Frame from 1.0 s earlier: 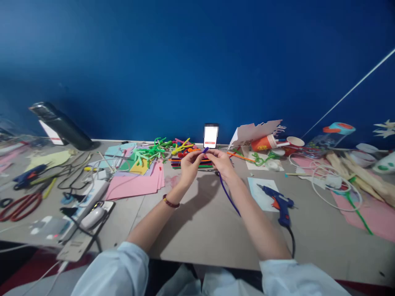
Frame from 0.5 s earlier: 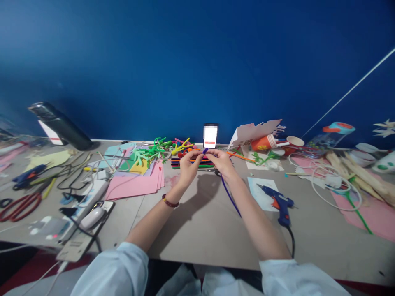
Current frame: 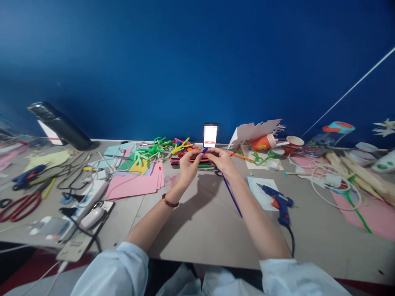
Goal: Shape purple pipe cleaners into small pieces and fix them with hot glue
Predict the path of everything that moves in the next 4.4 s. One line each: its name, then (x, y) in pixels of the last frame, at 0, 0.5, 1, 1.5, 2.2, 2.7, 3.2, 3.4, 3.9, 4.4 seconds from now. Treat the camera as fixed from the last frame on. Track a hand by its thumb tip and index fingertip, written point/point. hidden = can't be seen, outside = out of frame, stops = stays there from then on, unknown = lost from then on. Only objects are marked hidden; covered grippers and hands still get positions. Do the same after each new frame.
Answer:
purple pipe cleaner bundle: (205, 152) (206, 152) (206, 152) (206, 152) (204, 159) stops

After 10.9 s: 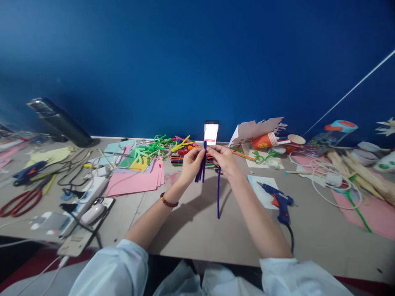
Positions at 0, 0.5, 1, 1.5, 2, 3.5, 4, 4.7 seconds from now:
purple pipe cleaner bundle: (204, 160) (202, 159) (203, 158) (202, 158) (204, 156) (207, 150) stops
right hand: (206, 148)/(206, 149) (206, 149)/(206, 149) (208, 149)/(207, 150) (207, 150)/(205, 150) (206, 149)/(206, 149) (210, 150)/(208, 149) (205, 152)/(208, 153) (205, 153)/(207, 159)

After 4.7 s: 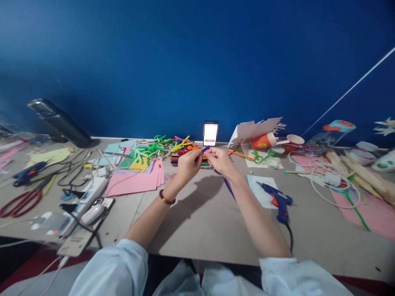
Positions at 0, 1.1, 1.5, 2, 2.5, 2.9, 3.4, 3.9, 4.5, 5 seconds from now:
purple pipe cleaner bundle: (206, 150) (203, 171) (205, 172) stops
left hand: (201, 154)/(204, 153) (203, 169)/(201, 177) (205, 172)/(203, 180) (204, 175)/(203, 174) (204, 176)/(203, 176) (204, 178)/(205, 176) (203, 177)/(204, 176) (203, 177)/(204, 177) (203, 176)/(203, 177) (204, 175)/(205, 173)
right hand: (204, 153)/(206, 159) (206, 167)/(209, 173) (207, 169)/(206, 168) (208, 172)/(208, 171) (207, 173)/(208, 172) (205, 175)/(206, 176) (205, 175)/(206, 175) (205, 175)/(205, 176) (206, 176)/(206, 177) (210, 171)/(208, 171)

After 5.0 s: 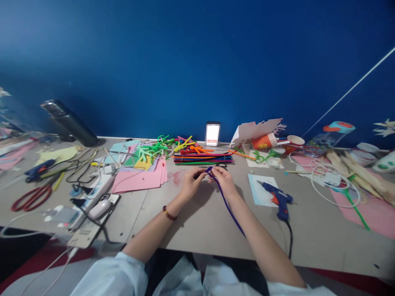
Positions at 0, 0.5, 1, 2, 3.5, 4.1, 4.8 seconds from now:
purple pipe cleaner bundle: (210, 172) (209, 172) (205, 172) (195, 175) (209, 175) (210, 175) (209, 178)
right hand: (212, 169)/(211, 169) (208, 173)/(209, 166) (203, 178)/(206, 164) (210, 171)/(210, 170) (210, 172)/(209, 171) (212, 173)/(212, 171) (212, 175)/(213, 174)

